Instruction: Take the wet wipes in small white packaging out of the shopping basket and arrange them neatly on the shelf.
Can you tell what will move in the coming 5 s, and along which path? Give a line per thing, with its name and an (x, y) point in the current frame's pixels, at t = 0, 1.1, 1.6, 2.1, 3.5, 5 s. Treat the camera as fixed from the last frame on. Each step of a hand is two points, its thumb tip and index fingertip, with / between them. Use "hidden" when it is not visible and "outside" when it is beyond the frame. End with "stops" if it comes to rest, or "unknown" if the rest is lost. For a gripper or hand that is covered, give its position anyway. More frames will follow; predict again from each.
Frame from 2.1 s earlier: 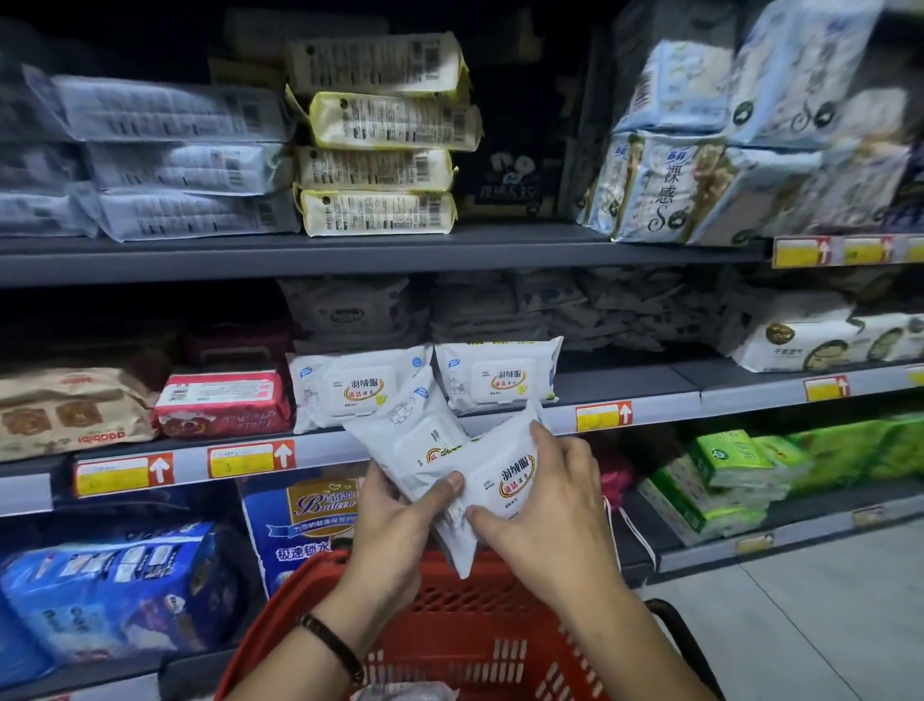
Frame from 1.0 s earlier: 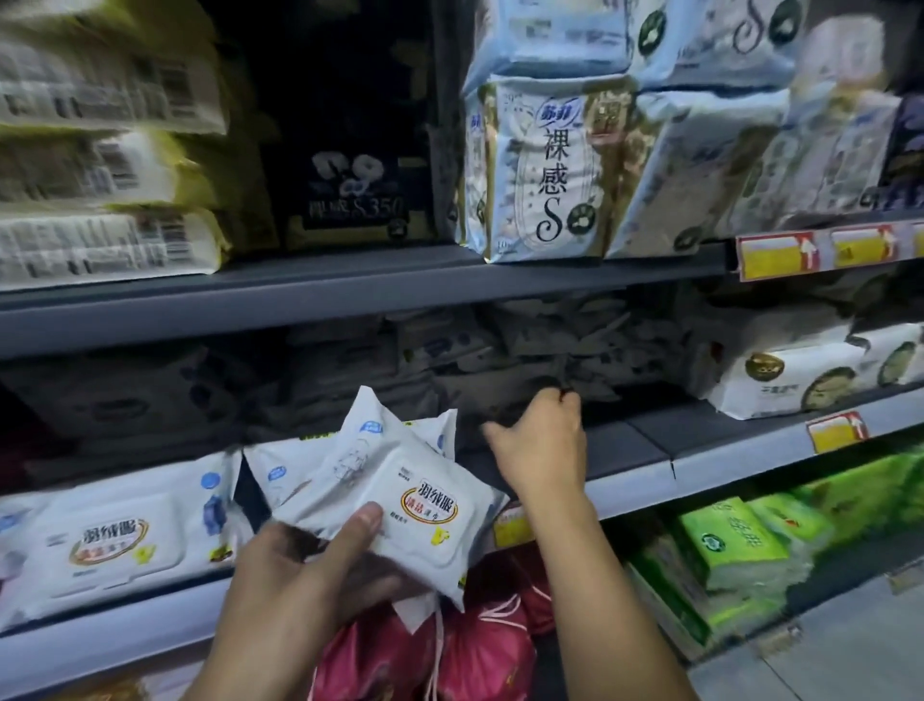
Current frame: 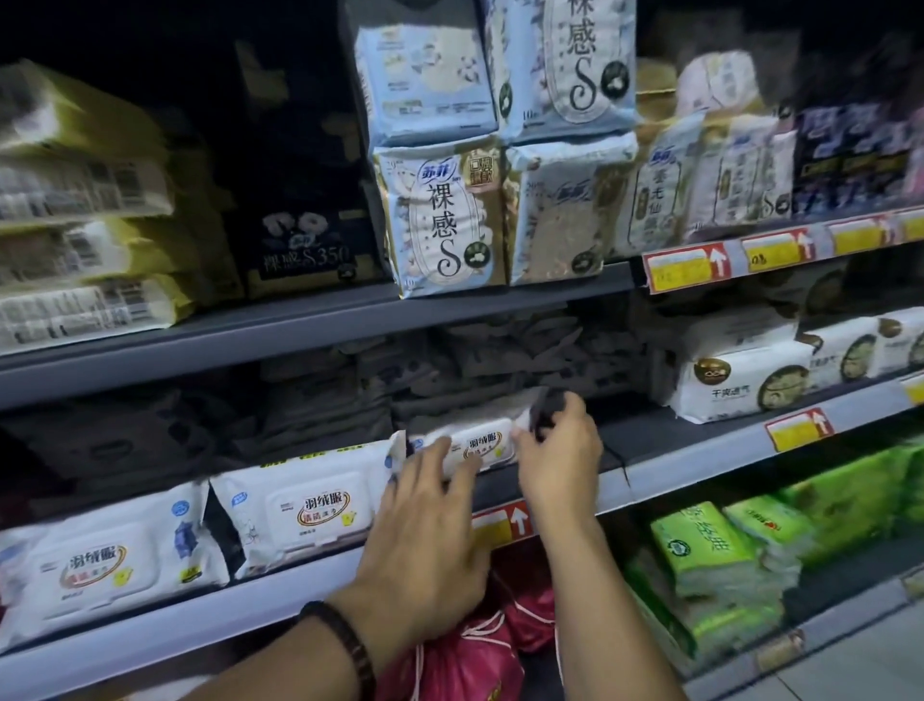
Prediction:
left hand: (493, 536)/(479, 449) outside outside outside outside outside
right hand: (515, 427)/(547, 399) outside outside outside outside outside/(172, 680)

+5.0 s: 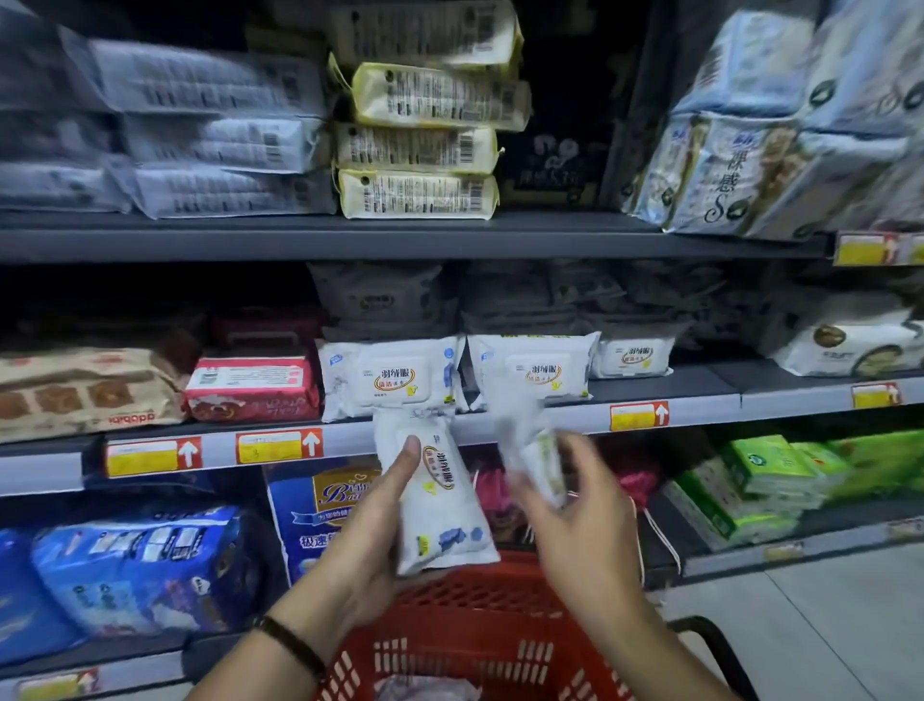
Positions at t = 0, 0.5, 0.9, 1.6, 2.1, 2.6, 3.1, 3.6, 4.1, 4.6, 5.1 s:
small white wet wipes pack: (531, 451) (462, 467) (488, 484) (623, 433) (665, 344) (655, 355) (672, 350) (633, 351) (629, 352) (628, 354) (643, 363)
small white wet wipes pack: (433, 491) (390, 433) (424, 436) (518, 396) (569, 382) (611, 384) (735, 346) (778, 368) (725, 341) (720, 333) (720, 333)
left hand: (424, 441)/(459, 468) (416, 468)/(455, 460) (476, 476)/(464, 447) (548, 413)/(536, 392) (594, 397)/(570, 374) (628, 382)/(609, 374) (741, 380)/(737, 340) (669, 403)/(669, 366) (662, 409)/(664, 379) (657, 409)/(661, 379) (548, 583)/(550, 569)
right hand: (508, 473)/(531, 441) (474, 495)/(514, 425) (485, 471)/(523, 452) (593, 462)/(652, 405) (628, 360)/(700, 343) (667, 355)/(681, 356) (737, 329)/(724, 361) (773, 351)/(808, 372) (709, 340)/(760, 334) (723, 346)/(747, 337) (563, 577)/(565, 576)

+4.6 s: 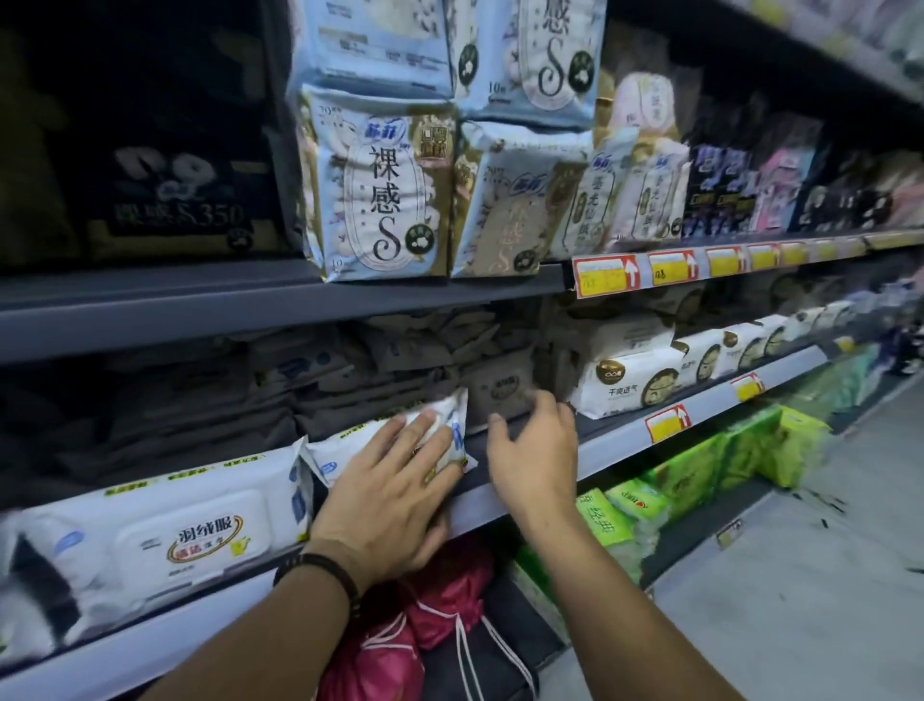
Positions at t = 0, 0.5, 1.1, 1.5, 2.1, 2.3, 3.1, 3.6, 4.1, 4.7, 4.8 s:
small white wet wipes pack: (390, 445) (429, 438) stops
left hand: (432, 522)/(436, 472) outside outside outside outside outside outside outside outside outside outside
right hand: (495, 414)/(524, 395) outside outside outside outside outside outside outside outside outside outside

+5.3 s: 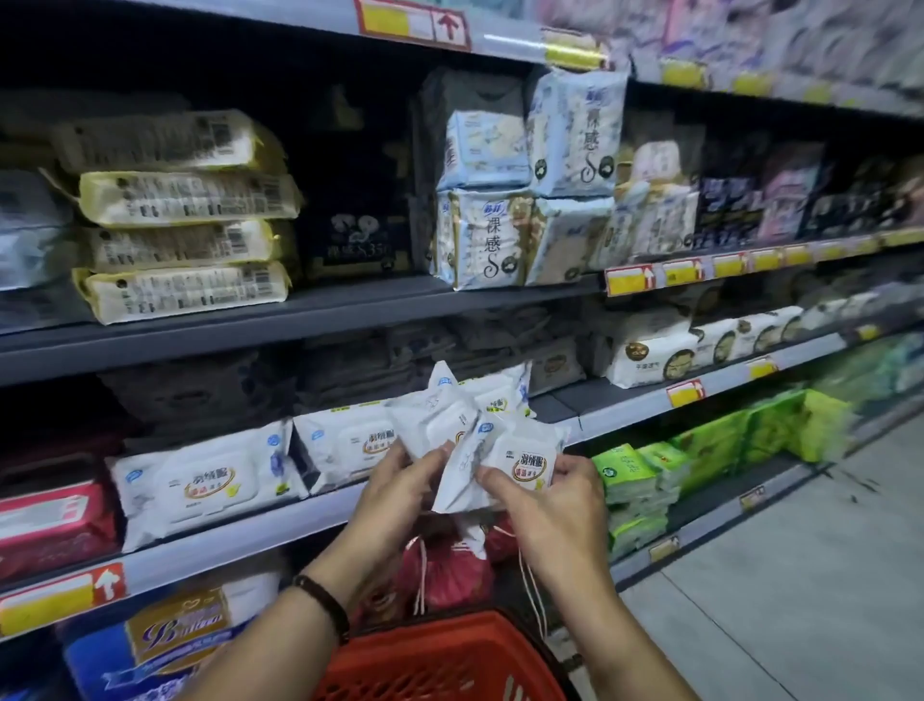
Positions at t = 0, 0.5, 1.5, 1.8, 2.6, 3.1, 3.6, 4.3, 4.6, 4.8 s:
small white wet wipes pack: (494, 393) (494, 393) (494, 393) (494, 393) (494, 393) (494, 393) (474, 399) (489, 397) stops
small white wet wipes pack: (508, 463) (605, 347) (590, 369) hidden hidden hidden hidden hidden hidden hidden
small white wet wipes pack: (433, 419) (502, 397) (533, 381) (589, 359) (570, 379) (575, 376) (581, 381) stops
left hand: (454, 446)/(457, 438) (516, 399)/(508, 391) (538, 387)/(528, 371) (586, 367)/(579, 359) (581, 444)/(570, 392) (578, 439)/(578, 377) (482, 485)/(485, 414) (445, 494)/(452, 442) (366, 540)/(368, 468) (369, 544)/(376, 452)
right hand: (477, 468)/(536, 464) (580, 349)/(633, 352) (617, 348)/(611, 360) (623, 363)/(626, 349) (592, 379)/(609, 367) (584, 395)/(595, 376) (514, 399)/(518, 378) (484, 454)/(479, 419) (415, 523)/(406, 457) (391, 502)/(396, 433)

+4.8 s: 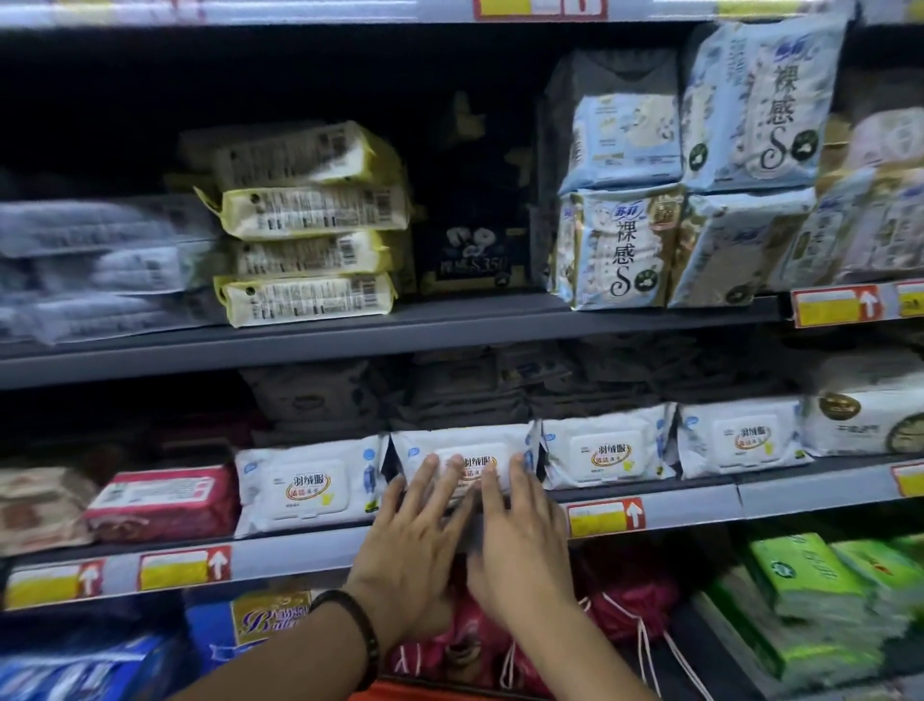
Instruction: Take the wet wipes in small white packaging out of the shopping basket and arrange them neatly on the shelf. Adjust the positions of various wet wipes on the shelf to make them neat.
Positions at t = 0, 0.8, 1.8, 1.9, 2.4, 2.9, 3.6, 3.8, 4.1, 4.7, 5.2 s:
pink wet wipes pack: (162, 503) (162, 503) (162, 503) (162, 503) (162, 503) (167, 502) (161, 497) (149, 498) (126, 468) (142, 489) (132, 497)
left hand: (444, 595)/(465, 487) (293, 596)/(315, 509) (298, 596)/(295, 491) (298, 598)/(298, 493) (144, 566)/(100, 522) (136, 545)/(89, 507) (107, 535)/(84, 480) (106, 536)/(51, 473) (82, 518)/(41, 471) (72, 529)/(35, 501) (105, 546)/(69, 480)
right hand: (474, 550)/(488, 470) (370, 556)/(381, 491) (297, 584)/(324, 484) (296, 577)/(326, 486) (236, 546)/(291, 489) (161, 553)/(180, 527) (183, 508)/(178, 503) (163, 516)/(160, 508) (113, 512)/(127, 422) (157, 500)/(155, 439) (171, 521)/(162, 464)

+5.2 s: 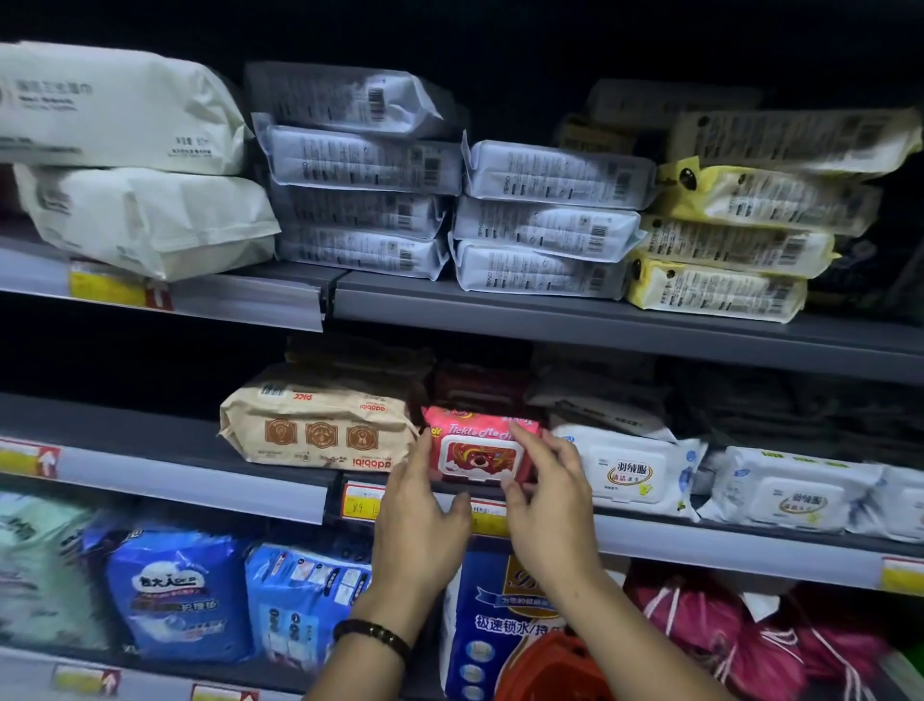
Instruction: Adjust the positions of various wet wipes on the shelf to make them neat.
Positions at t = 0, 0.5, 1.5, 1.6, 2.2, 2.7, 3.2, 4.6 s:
beige adobibi wet wipes pack: (318, 425) (318, 425) (328, 420) (327, 431) (322, 433) (320, 442) (341, 509) (329, 413)
left hand: (466, 490)/(429, 418) (469, 500)/(457, 444) (275, 448)/(221, 407) (259, 431)/(200, 390) (269, 424)/(240, 409) (269, 414)/(307, 425) (348, 528)/(336, 448) (237, 422)/(217, 370)
right hand: (511, 477)/(509, 422) (515, 488)/(518, 430) (359, 501)/(384, 443) (366, 486)/(390, 421) (317, 500)/(365, 457) (336, 472)/(399, 433) (309, 486)/(410, 385) (356, 458)/(400, 392)

